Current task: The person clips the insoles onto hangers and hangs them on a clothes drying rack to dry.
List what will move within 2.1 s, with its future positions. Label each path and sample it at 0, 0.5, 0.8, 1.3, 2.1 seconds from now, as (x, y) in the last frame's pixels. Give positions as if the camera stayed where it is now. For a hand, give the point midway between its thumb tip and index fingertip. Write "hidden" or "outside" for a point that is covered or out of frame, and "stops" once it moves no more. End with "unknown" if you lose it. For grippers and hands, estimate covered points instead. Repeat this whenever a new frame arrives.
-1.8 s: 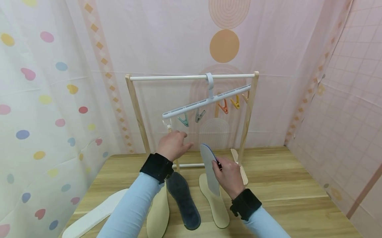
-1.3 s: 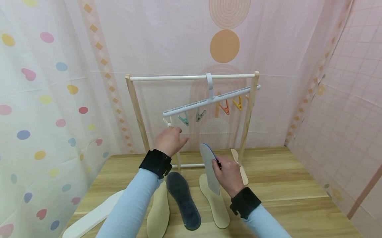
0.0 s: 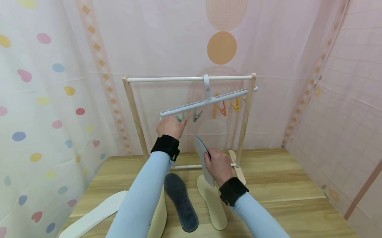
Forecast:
grey and dark blue insole: (204, 161) (202, 156) (201, 155) (198, 145) (192, 137)
right hand: (197, 154) (195, 149) (195, 148) (191, 146) (187, 141)

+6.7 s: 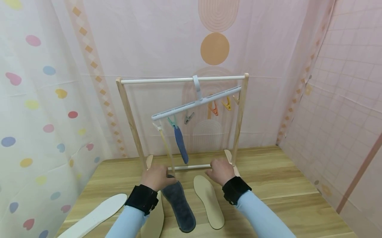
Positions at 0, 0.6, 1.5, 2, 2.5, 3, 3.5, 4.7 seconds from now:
left hand: (163, 180) (165, 192) (169, 200) stops
right hand: (202, 172) (203, 187) (200, 192) stops

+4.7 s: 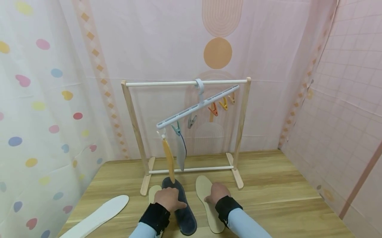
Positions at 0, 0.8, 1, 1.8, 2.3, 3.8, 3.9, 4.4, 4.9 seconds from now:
beige and light blue insole: (209, 206) (212, 203) (213, 203) (215, 195) (213, 185) (211, 175) (211, 175) (209, 175) (211, 171)
left hand: (172, 202) (173, 200) (173, 200) (172, 199) (171, 194) (171, 178) (171, 176) (172, 167) (176, 161)
right hand: (200, 195) (204, 192) (205, 191) (208, 182) (205, 175) (205, 168) (205, 168) stops

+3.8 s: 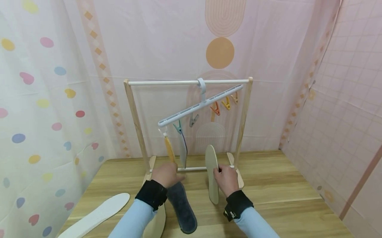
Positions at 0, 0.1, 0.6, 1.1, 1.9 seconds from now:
left hand: (172, 177) (172, 174) (173, 166) (177, 160) (185, 143)

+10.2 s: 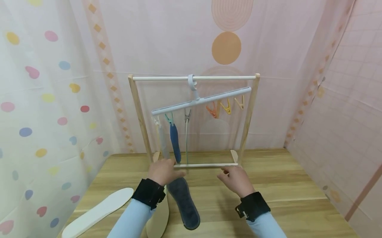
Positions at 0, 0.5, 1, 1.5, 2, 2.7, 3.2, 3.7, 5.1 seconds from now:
left hand: (172, 170) (163, 181) (145, 195) (129, 203) (113, 206) (107, 202) stops
right hand: (210, 171) (213, 185) (216, 192) (216, 199) (217, 202) stops

